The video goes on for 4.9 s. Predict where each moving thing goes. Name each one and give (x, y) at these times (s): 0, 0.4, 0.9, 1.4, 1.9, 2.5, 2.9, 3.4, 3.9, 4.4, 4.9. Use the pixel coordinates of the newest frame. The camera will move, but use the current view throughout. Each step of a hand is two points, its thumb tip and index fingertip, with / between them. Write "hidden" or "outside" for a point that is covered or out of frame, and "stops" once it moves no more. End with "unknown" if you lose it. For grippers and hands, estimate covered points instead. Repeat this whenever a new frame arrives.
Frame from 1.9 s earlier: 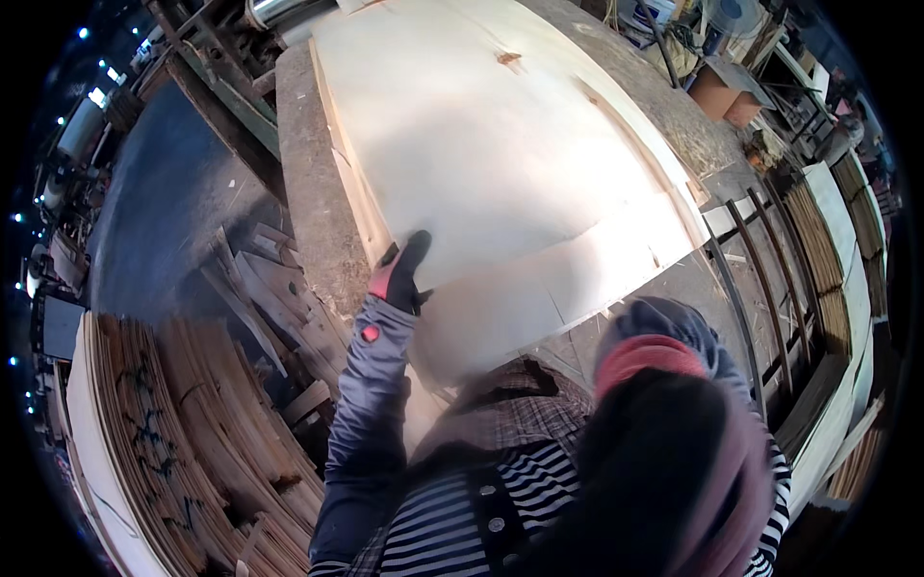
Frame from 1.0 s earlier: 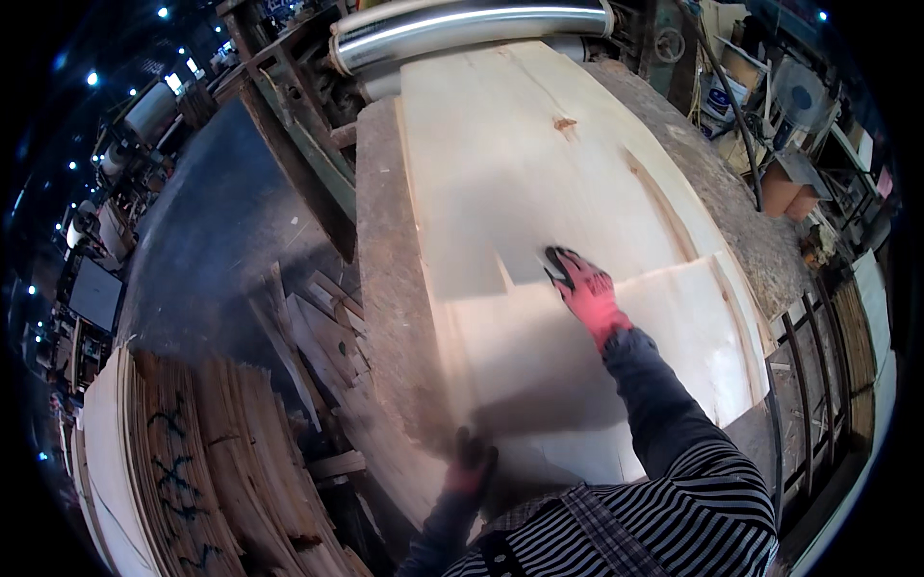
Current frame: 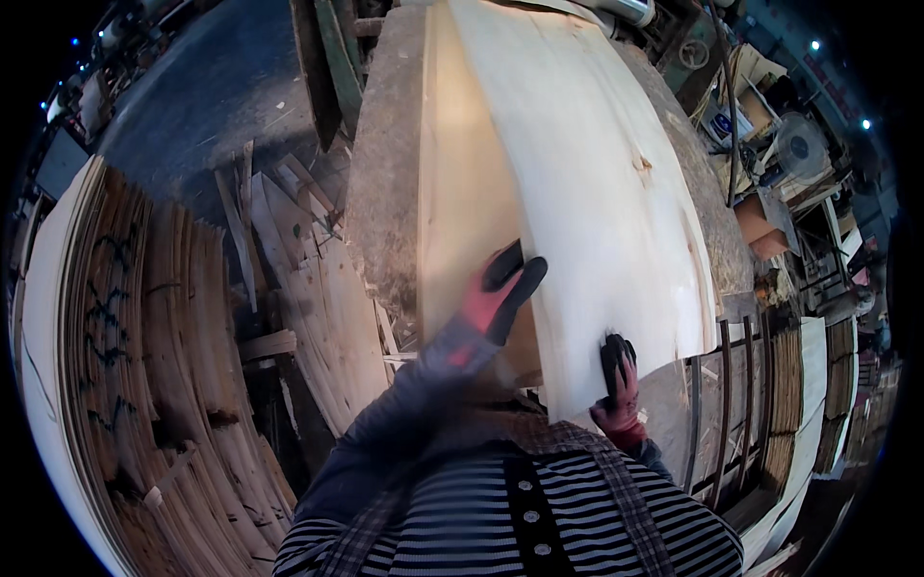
pale veneer sheet with a brown knot: (599, 180) (586, 101) (573, 53) (524, 18) hidden hidden hidden hidden hidden hidden hidden
cream veneer sheet with small knots: hidden (533, 330) (533, 330) (568, 167) (595, 146) (599, 34) outside outside hidden hidden hidden
tan veneer sheet with small dark knots: hidden hidden hidden hidden hidden (537, 251) (537, 251) (573, 164) (574, 115) (565, 70) (539, 48)
left hand: (535, 269)/(535, 243) (463, 320)/(434, 284) (440, 309)/(424, 294) (467, 296)/(456, 266) (465, 304)/(433, 271) (437, 313)/(423, 299) (433, 310)/(421, 293) (492, 268)/(496, 254) (436, 298)/(424, 270) (440, 329)/(403, 301) (444, 319)/(423, 282)
right hand: (587, 405)/(615, 356) (576, 303)/(592, 262) (526, 159)/(539, 132) (551, 385)/(567, 337) (606, 364)/(613, 327) (542, 176)/(548, 147) (510, 230)/(520, 193) (557, 393)/(575, 344) (577, 330)/(594, 278) (543, 172)/(552, 144) (540, 287)/(555, 247)

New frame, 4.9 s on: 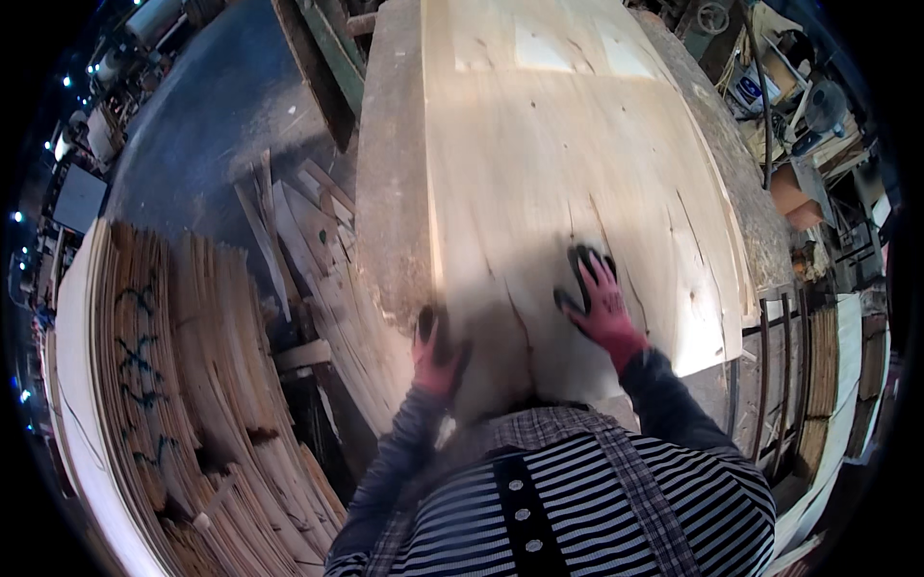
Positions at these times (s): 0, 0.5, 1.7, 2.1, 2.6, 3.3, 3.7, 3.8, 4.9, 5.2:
veneer sheet with dark cracks: (563, 195) (593, 246) outside outside hidden hidden hidden hidden hidden hidden
veneer sheet with dark streaks: hidden (454, 282) (454, 282) (620, 195) (603, 152) (545, 228) stops
bundle of pale veneer sheets: (78, 389) (78, 389) (78, 389) (78, 389) (78, 389) (78, 389) (78, 389) (78, 389) (132, 469) (125, 477)
left hand: (464, 344)/(439, 309) (515, 365)/(504, 288) (467, 344)/(448, 315) (511, 303)/(515, 292) (484, 327)/(467, 306) (403, 406)/(386, 393) (415, 480)/(400, 482) (410, 515)/(396, 524) outside outside
right hand: (564, 304)/(579, 260) (636, 419)/(657, 377) (561, 362)/(573, 317) (571, 416)/(588, 373) (563, 388)/(565, 358) (550, 372)/(546, 332) (504, 349)/(475, 313) (491, 353)/(461, 321) (453, 476)/(427, 459) (458, 443)/(435, 432)

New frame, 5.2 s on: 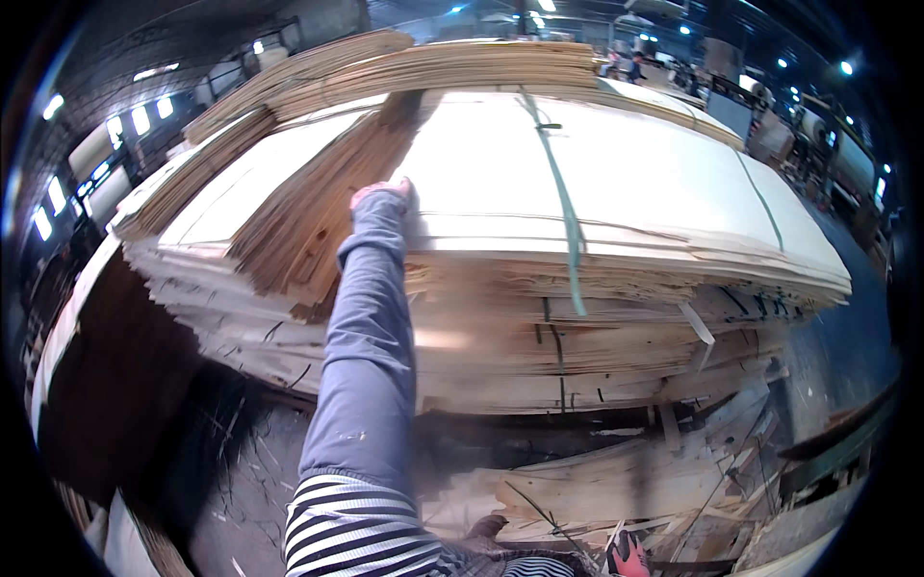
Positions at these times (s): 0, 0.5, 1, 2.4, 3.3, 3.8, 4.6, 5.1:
bundle of pale veneer sheets: (628, 173) (604, 200) (664, 271) (724, 452) (772, 530) outside outside hidden
left hand: (406, 176)/(382, 193) (437, 256)/(397, 265) (577, 461)/(518, 445) (524, 473)/(525, 440) (690, 441)/(692, 432) (726, 465)/(730, 464) (616, 489)/(621, 483) (677, 545)/(668, 553)
right hand: (613, 551)/(626, 532) (615, 516)/(635, 487) (726, 472)/(734, 436) outside unknown

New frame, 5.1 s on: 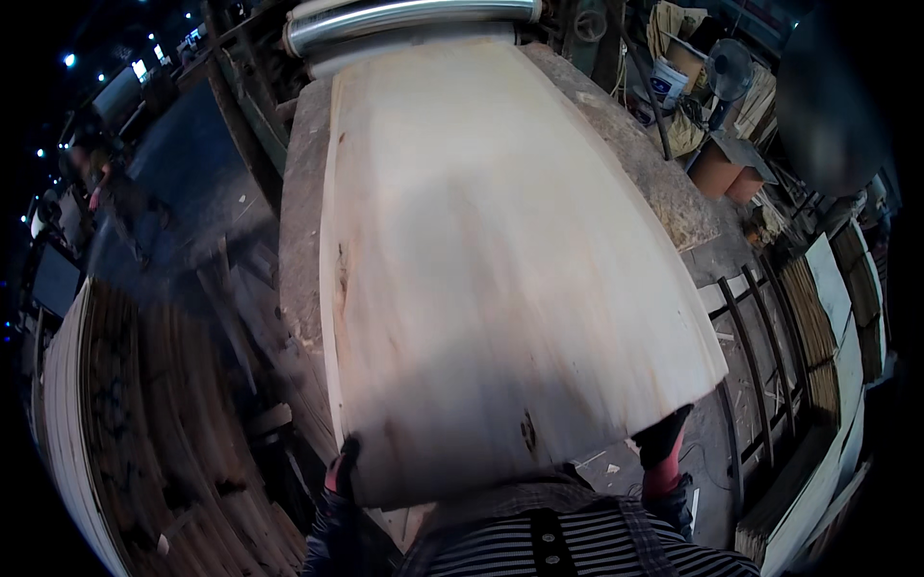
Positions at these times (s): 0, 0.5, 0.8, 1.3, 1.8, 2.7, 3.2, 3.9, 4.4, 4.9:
bundle of pale veneer sheets: (498, 238) (477, 201) (467, 279) stops
pale veneer sheet with brown streaks: hidden (476, 201) (458, 212) (475, 174) (470, 120) (457, 134) (462, 125) (466, 125) (463, 126) (455, 105)
left hand: (353, 445)/(369, 434) (372, 357)/(330, 329) (415, 370)/(373, 333) (421, 317)/(401, 269) (433, 348)/(390, 316) (408, 333)/(406, 319) (403, 327)/(400, 314) (398, 326)/(394, 314) (403, 326)/(399, 315) (392, 339)/(390, 331)
right hand: (687, 396)/(662, 385) (648, 295)/(651, 284) (552, 355)/(555, 312) (561, 347)/(573, 301) (528, 246)/(529, 212) (498, 264)/(495, 229) (493, 260)/(492, 227) (491, 260)/(490, 226) (507, 262)/(513, 227) (465, 211)/(470, 186)

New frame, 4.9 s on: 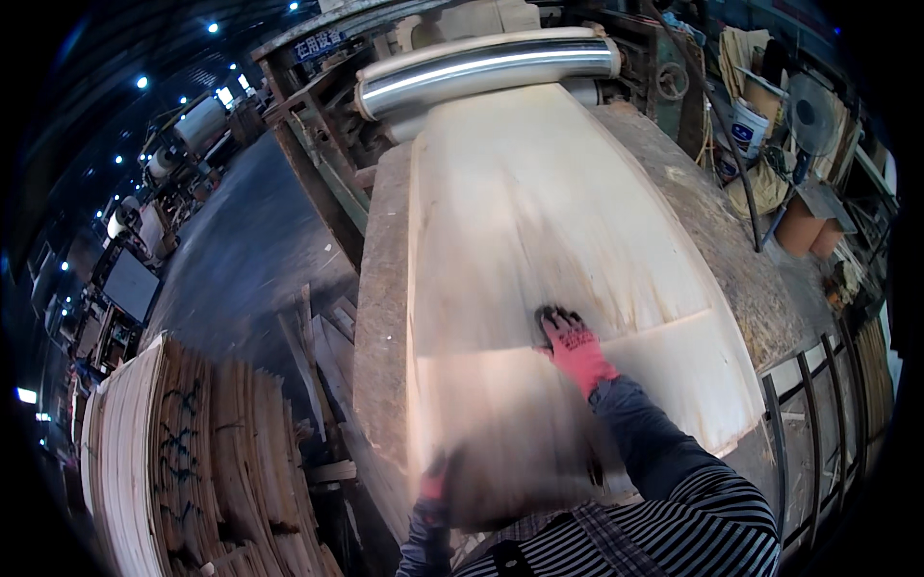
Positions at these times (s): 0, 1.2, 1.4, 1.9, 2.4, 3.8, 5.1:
pale veneer sheet with brown streaks: (534, 209) (529, 218) (530, 216) (549, 225) (554, 221) (514, 249) (498, 238)
left hand: (455, 461)/(455, 449) (460, 458)/(456, 446) (458, 455)/(452, 442) (450, 454)/(444, 444) (447, 464)/(443, 445) (552, 556)/(600, 529) (464, 502)/(425, 474)
right hand: (540, 345)/(547, 316) (530, 379)/(533, 344) (530, 376)/(530, 337) (525, 374)/(527, 338) (525, 373)/(527, 337) (528, 374)/(529, 337) (541, 364)/(548, 326)

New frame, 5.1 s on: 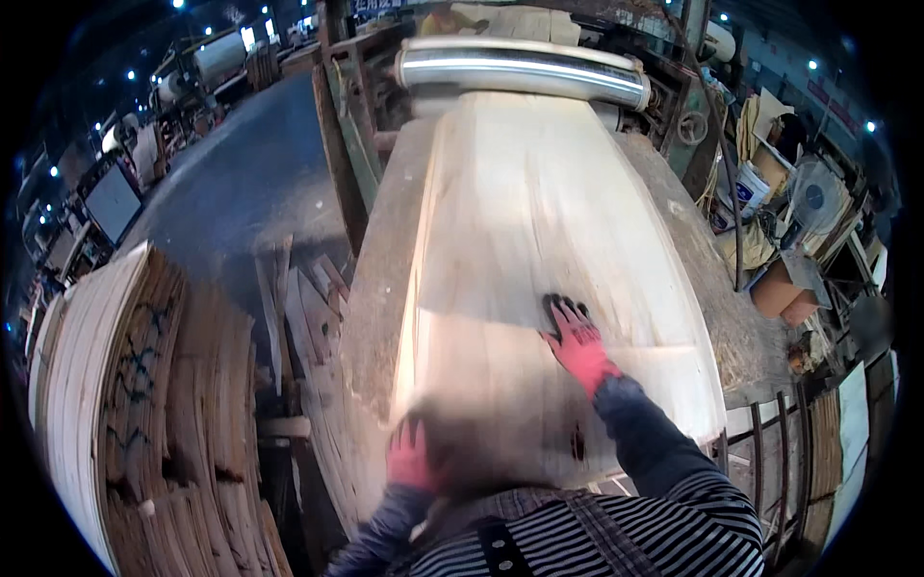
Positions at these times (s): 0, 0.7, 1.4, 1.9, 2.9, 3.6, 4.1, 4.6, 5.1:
pale veneer sheet with brown streaks: (541, 209) (539, 168) hidden hidden hidden hidden hidden hidden hidden
whitish veneer sheet: (534, 397) (534, 397) (534, 397) (568, 280) (527, 198) hidden hidden hidden hidden
whitish veneer sheet: hidden hidden hidden (515, 464) (515, 464) (559, 298) (541, 181) (521, 135) hidden
whitish veneer sheet: hidden hidden hidden hidden hidden (502, 337) (502, 337) (554, 292) (570, 343)
left hand: (448, 461)/(417, 424) (437, 469)/(405, 437) (452, 447)/(437, 406) (468, 458)/(448, 416) (450, 428)/(428, 399) (468, 410)/(466, 385) (445, 419)/(422, 390) (450, 396)/(442, 377) (469, 391)/(490, 371)
right hand: (544, 337)/(556, 305) (531, 259)/(541, 231) (558, 483)/(572, 445) (584, 444)/(593, 401) (553, 448)/(561, 407) (597, 452)/(607, 412) (530, 266)/(540, 238) (546, 452)/(557, 409) (604, 500)/(620, 468)

